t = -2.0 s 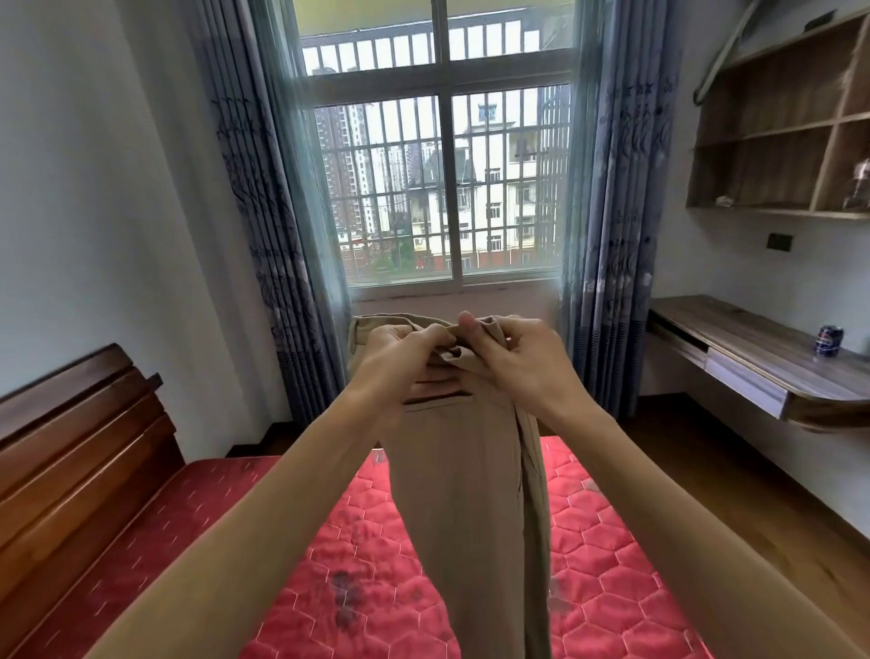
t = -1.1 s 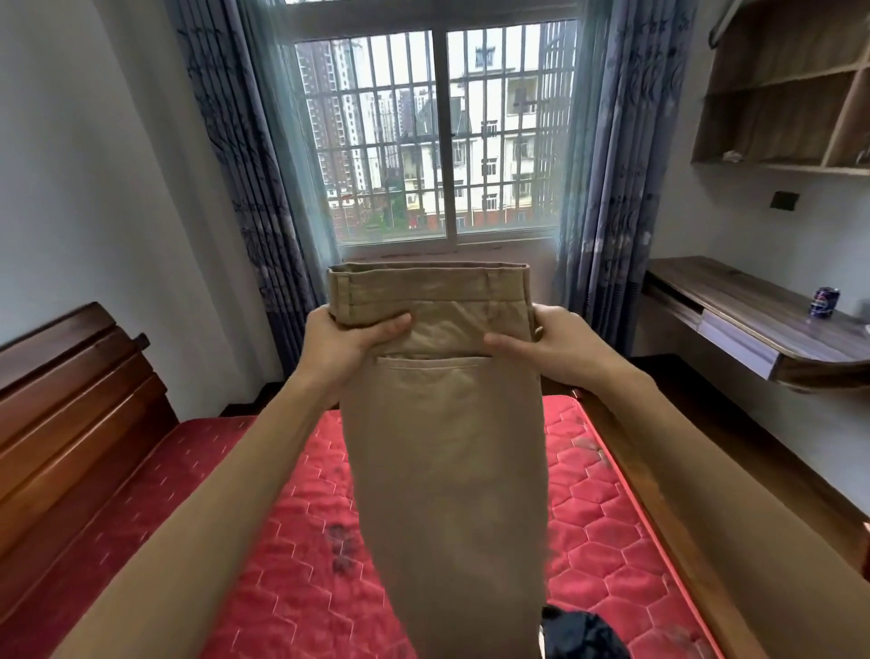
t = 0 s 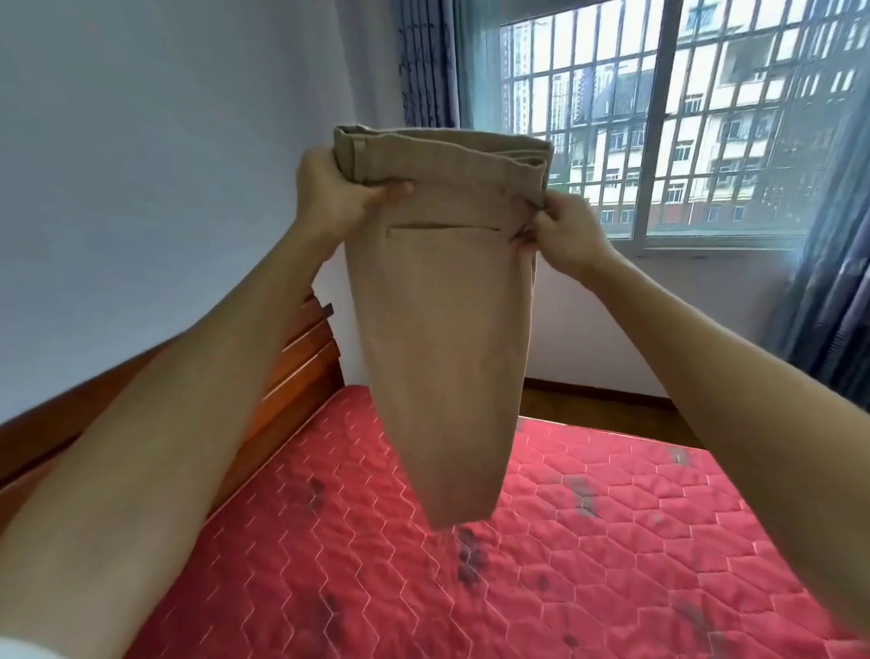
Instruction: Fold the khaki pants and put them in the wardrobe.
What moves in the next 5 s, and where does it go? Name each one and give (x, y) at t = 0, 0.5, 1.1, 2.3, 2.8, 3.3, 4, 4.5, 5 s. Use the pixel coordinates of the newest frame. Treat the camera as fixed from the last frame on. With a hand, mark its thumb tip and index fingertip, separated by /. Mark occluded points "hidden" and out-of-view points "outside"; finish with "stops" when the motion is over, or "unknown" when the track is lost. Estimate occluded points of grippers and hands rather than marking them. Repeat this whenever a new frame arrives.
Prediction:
khaki pants: (442, 326) (461, 586) outside outside outside outside outside outside outside
left hand: (419, 184)/(392, 155) (434, 492)/(412, 458) outside outside outside outside outside outside outside
right hand: (546, 223)/(518, 220) (558, 507)/(530, 496) outside outside outside outside outside unknown

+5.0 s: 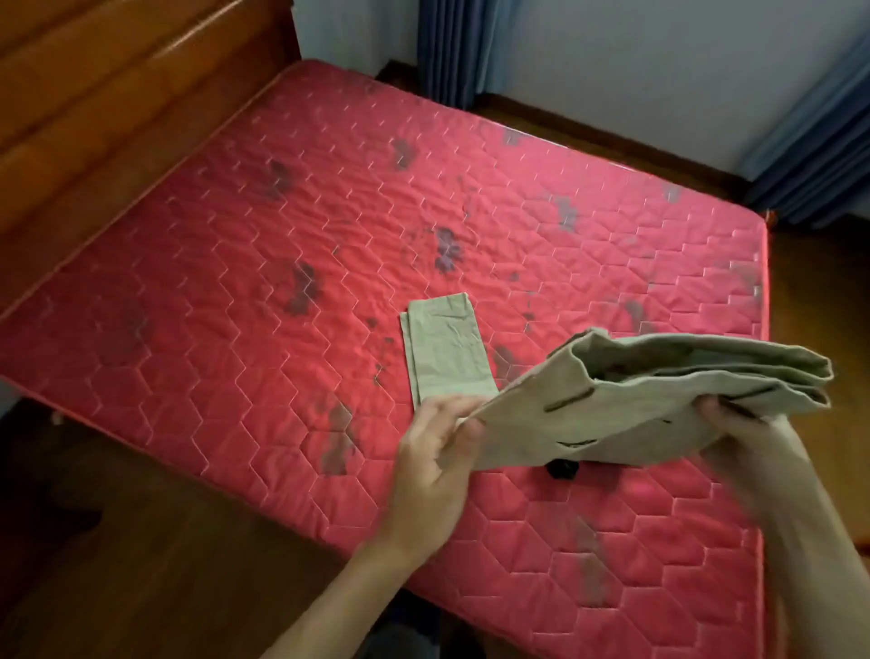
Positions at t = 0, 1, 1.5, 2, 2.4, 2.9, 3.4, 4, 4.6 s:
khaki pants: (578, 401) (629, 295) (625, 324) (552, 270) outside outside (482, 401) (439, 397) (423, 385)
left hand: (472, 412)/(492, 403) (422, 365)/(449, 373) (562, 265)/(548, 213) (538, 89)/(506, 103) outside outside (451, 480)/(455, 477) (415, 422)/(405, 439) (388, 368)/(387, 378)
right hand: (682, 393)/(676, 372) (809, 220)/(803, 203) (737, 268)/(745, 252) (671, 118)/(674, 122) outside outside (561, 486)/(554, 472) (479, 449)/(486, 453) (457, 368)/(458, 371)

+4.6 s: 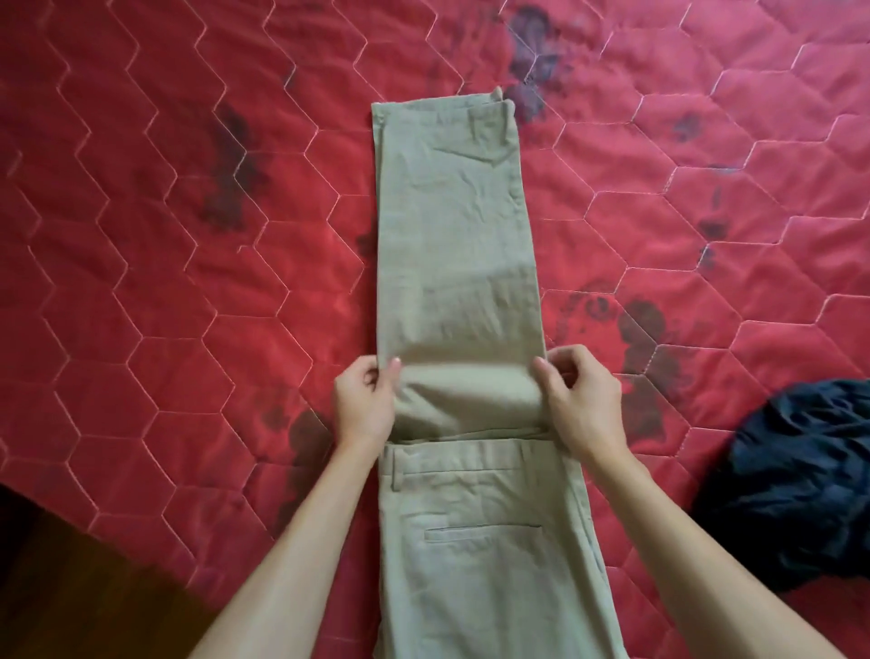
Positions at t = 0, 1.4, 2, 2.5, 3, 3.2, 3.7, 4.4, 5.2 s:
khaki pants: (469, 394) (477, 519) outside (471, 490) (470, 484) (466, 536) (457, 545) (468, 395) (455, 436)
left hand: (398, 354)/(398, 373) outside outside (382, 488)/(366, 487) (413, 545)/(387, 569) (401, 599)/(386, 656) (301, 511)/(339, 519) (450, 381)/(452, 323) (412, 432)/(399, 437)
right hand: (543, 361)/(546, 365) outside outside (560, 483)/(575, 463) (529, 544)/(549, 560) (533, 605)/(546, 625) (575, 575)/(575, 509) (473, 385)/(481, 335) (495, 454)/(507, 463)

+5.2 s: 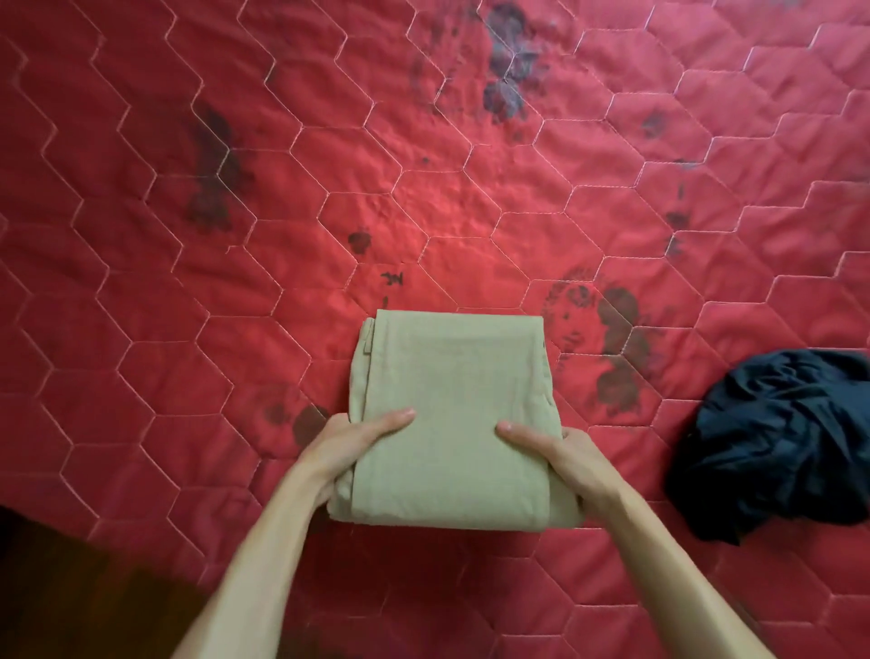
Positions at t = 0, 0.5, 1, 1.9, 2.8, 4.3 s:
khaki pants: (455, 421) outside hidden hidden hidden hidden
left hand: (418, 420)/(401, 426) outside/(299, 624) unknown
right hand: (496, 435)/(504, 443) outside unknown

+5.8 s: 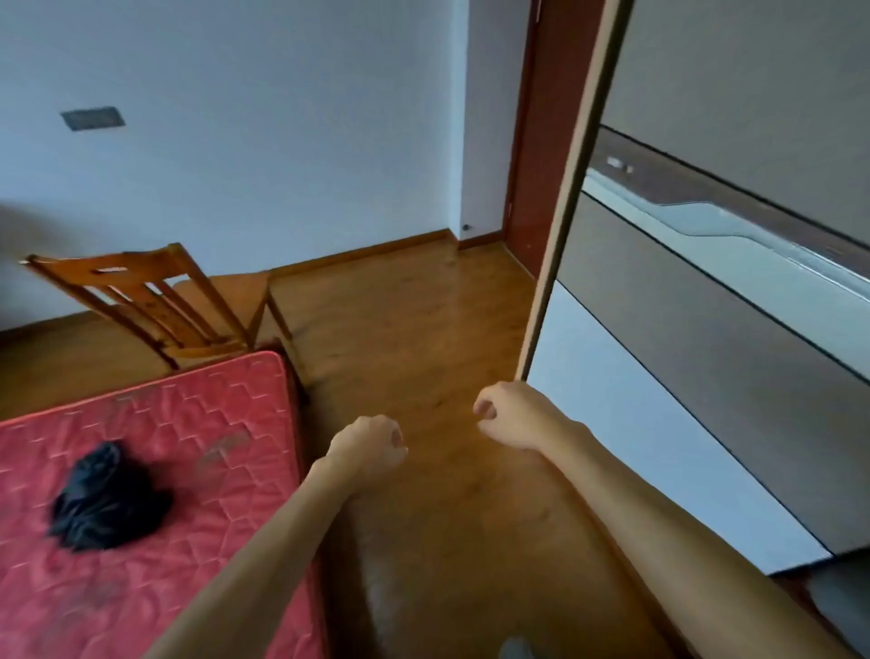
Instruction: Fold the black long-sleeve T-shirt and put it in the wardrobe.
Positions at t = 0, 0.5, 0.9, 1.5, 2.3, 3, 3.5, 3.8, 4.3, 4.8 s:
black long-sleeve T-shirt: (106, 499) (106, 499) (106, 499) (106, 499) (87, 490) outside outside outside outside outside
left hand: (403, 450)/(401, 450) (260, 360)/(264, 369) (175, 388)/(177, 400) (120, 425)/(128, 431) (118, 501)/(124, 491) outside outside outside outside unknown
right hand: (477, 419)/(473, 407) (327, 321)/(324, 320) (237, 318)/(234, 321) (150, 372)/(150, 380) (103, 498)/(130, 489) outside outside outside outside outside

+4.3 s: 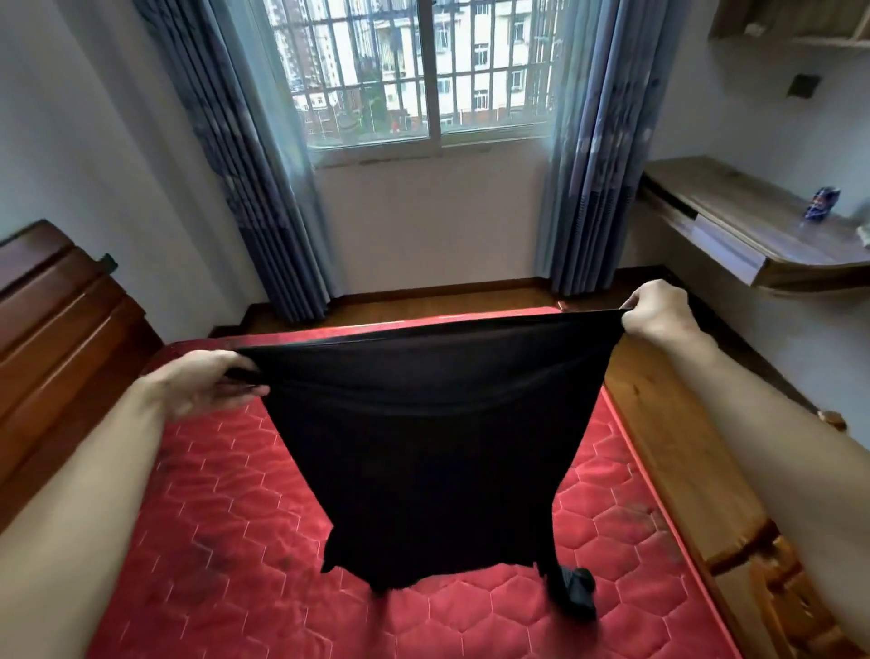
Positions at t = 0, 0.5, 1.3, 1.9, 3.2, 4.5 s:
black long-sleeve T-shirt: (432, 448) (416, 296) (448, 512) outside (398, 598) (447, 611)
left hand: (251, 370)/(258, 370) (210, 159)/(219, 152) (323, 616)/(317, 615) outside (319, 589)/(314, 594) (377, 571)/(358, 547)
right hand: (634, 320)/(620, 313) (609, 156)/(597, 135) (600, 577)/(577, 557) outside (342, 507)/(366, 491) (501, 539)/(522, 542)

